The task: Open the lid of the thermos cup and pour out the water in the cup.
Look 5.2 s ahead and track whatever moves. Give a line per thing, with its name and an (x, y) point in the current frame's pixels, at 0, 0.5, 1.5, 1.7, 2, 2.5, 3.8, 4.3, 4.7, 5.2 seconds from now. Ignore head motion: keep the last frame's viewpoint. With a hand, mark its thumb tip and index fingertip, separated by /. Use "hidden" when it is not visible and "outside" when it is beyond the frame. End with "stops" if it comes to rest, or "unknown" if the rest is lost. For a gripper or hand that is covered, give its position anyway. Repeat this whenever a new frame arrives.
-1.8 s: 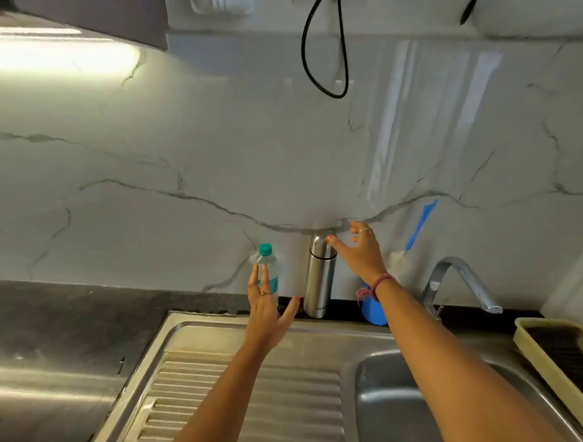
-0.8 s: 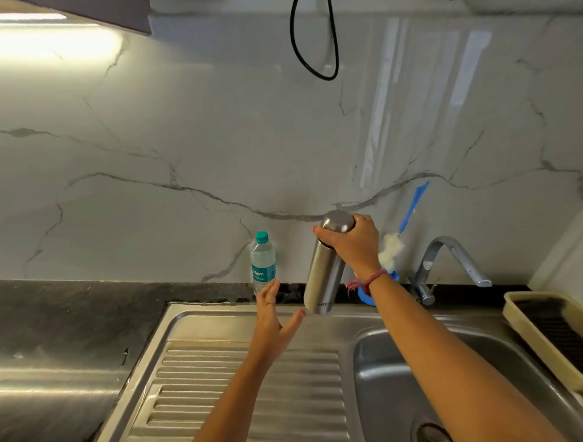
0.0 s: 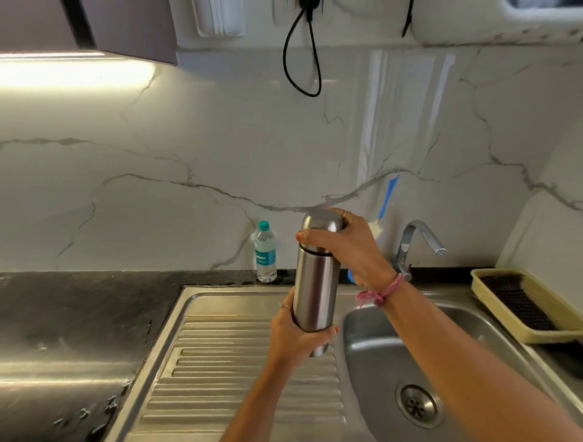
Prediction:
stainless steel thermos body: (316, 293) (312, 314) (298, 328) (294, 331) (291, 336) (282, 340) (248, 353) (250, 356) (255, 356) (251, 351)
steel thermos cup lid: (322, 228) (318, 241) (304, 261) (300, 264) (295, 271) (283, 274) (303, 392) stops
left hand: (336, 333)/(307, 289) (327, 359)/(307, 314) (317, 371)/(292, 321) (313, 375)/(289, 326) (308, 379)/(285, 331) (297, 383)/(276, 336) (270, 398)/(247, 355) (269, 401)/(246, 353) (269, 400)/(248, 352) (262, 395)/(244, 348)
right hand: (298, 236)/(310, 219) (302, 254)/(295, 230) (299, 260)/(285, 238) (291, 265)/(283, 235) (286, 278)/(280, 243) (271, 284)/(280, 254) (309, 409)/(297, 374) (255, 253)/(263, 265) (245, 304)/(267, 290) (247, 297)/(256, 281)

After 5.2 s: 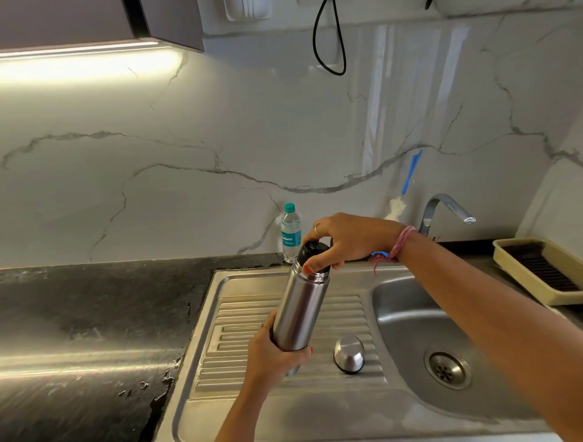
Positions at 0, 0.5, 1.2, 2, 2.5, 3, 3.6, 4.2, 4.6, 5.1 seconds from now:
stainless steel thermos body: (300, 316) (299, 307) (304, 301) (300, 306) stops
black thermos stopper: (313, 254) (306, 239) (308, 232) (310, 243) stops
left hand: (312, 355)/(291, 315) (316, 338)/(281, 299) (326, 337)/(299, 304) (320, 344)/(294, 306) (320, 344)/(293, 310) (320, 345)/(293, 309) stops
right hand: (301, 262)/(303, 251) (286, 237)/(306, 234) (288, 247)/(300, 229) (290, 243)/(311, 241) (304, 260)/(287, 242) (313, 268)/(285, 235) (317, 264)/(284, 235) (309, 256)/(289, 228) (308, 252)/(293, 231) (302, 259)/(297, 238)

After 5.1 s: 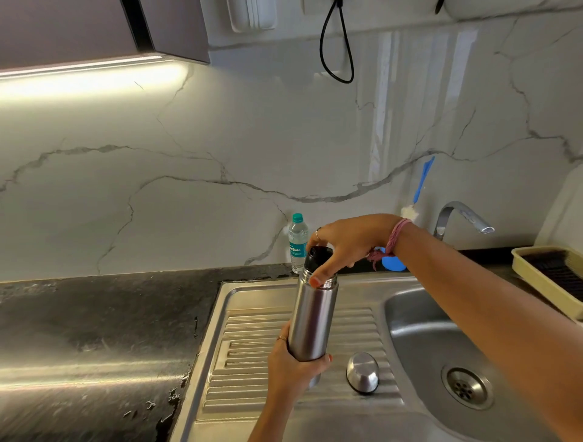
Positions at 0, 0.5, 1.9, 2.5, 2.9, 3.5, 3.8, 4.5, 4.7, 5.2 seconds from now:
stainless steel thermos body: (312, 324) (305, 324) (293, 331) (355, 311) (453, 326) outside outside outside outside outside
black thermos stopper: (319, 259) (342, 238) (349, 332) stops
left hand: (336, 363)/(302, 322) (327, 366)/(298, 330) (321, 372)/(292, 341) (374, 368)/(350, 332) (479, 402)/(436, 342) (447, 393)/(440, 379) (428, 388)/(424, 379) (422, 384)/(420, 375) (426, 385)/(423, 377) (430, 389)/(426, 379)
right hand: (313, 276)/(306, 253) (347, 255)/(335, 227) (339, 330)/(351, 299) (338, 338)/(351, 307) (434, 346)/(448, 321) (570, 383)/(578, 352) outside outside outside outside

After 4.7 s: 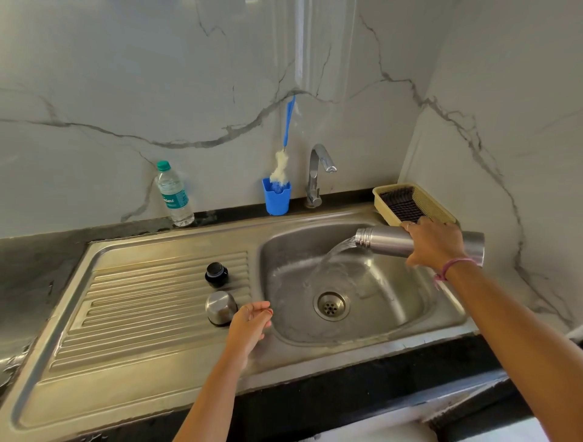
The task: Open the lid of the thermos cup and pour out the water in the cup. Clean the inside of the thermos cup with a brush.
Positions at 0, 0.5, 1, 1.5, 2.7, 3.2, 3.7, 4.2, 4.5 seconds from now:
stainless steel thermos body: (414, 244) (419, 223) (409, 212) (399, 214) (374, 222) (367, 226) (332, 250) (296, 247) (282, 236)
left hand: (269, 310)/(270, 304) (272, 313)/(272, 305) (271, 311)/(270, 305) (273, 309)/(273, 303) (274, 303)/(272, 296) (285, 293)/(278, 284) (313, 262)/(302, 258) (307, 236)/(288, 230) (294, 233)/(275, 224)
right hand: (406, 260)/(402, 225) (413, 232)/(401, 207) (401, 222)/(382, 206) (396, 222)/(372, 212) (374, 232)/(352, 216) (361, 237)/(346, 215) (320, 264)/(331, 236) (283, 260)/(290, 240) (300, 221)/(298, 201)

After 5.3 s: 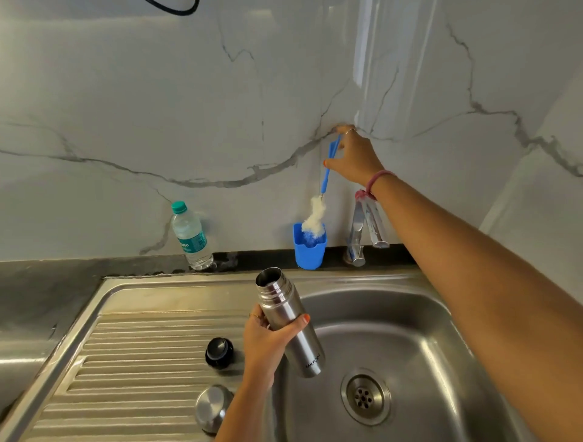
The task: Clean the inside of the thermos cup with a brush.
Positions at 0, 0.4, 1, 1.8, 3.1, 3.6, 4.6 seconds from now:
stainless steel thermos body: (290, 322) (286, 323) (290, 333) (287, 356) (313, 359) (314, 360) (338, 340)
blue and white bottle brush: (321, 197) (320, 190) (334, 151) (396, 341) (453, 421) (458, 371) (488, 336)
left hand: (306, 324)/(284, 305) (301, 326)/(280, 309) (309, 336)/(284, 313) (310, 365)/(282, 331) (334, 371)/(308, 333) (335, 372)/(311, 334) (359, 351)/(332, 293)
right hand: (325, 162)/(337, 133) (324, 158)/(327, 152) (344, 96)/(348, 87) (404, 314)/(411, 339) (480, 439)/outside (493, 392)/(492, 404) (525, 353)/(526, 364)

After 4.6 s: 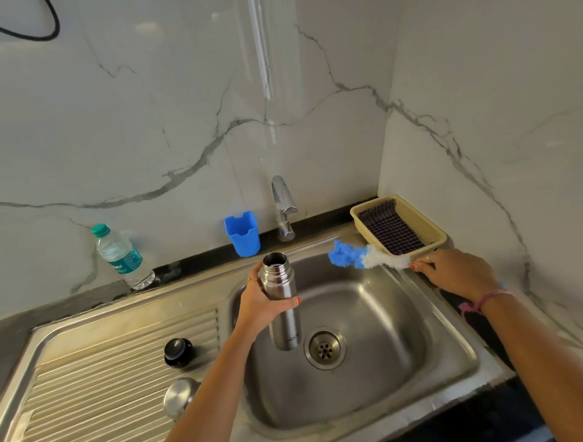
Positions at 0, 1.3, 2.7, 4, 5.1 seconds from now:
stainless steel thermos body: (281, 302) (303, 267) (299, 269) (301, 265) (300, 271)
blue and white bottle brush: (394, 261) (375, 254) stops
left hand: (299, 304)/(268, 266) (316, 269)/(287, 224) (316, 271)/(291, 232) (318, 270)/(291, 231) (313, 282)/(290, 238)
right hand: (413, 262)/(418, 271) (395, 258)/(401, 271) (395, 258)/(399, 270) (397, 257)/(405, 274) (393, 256)/(398, 271)

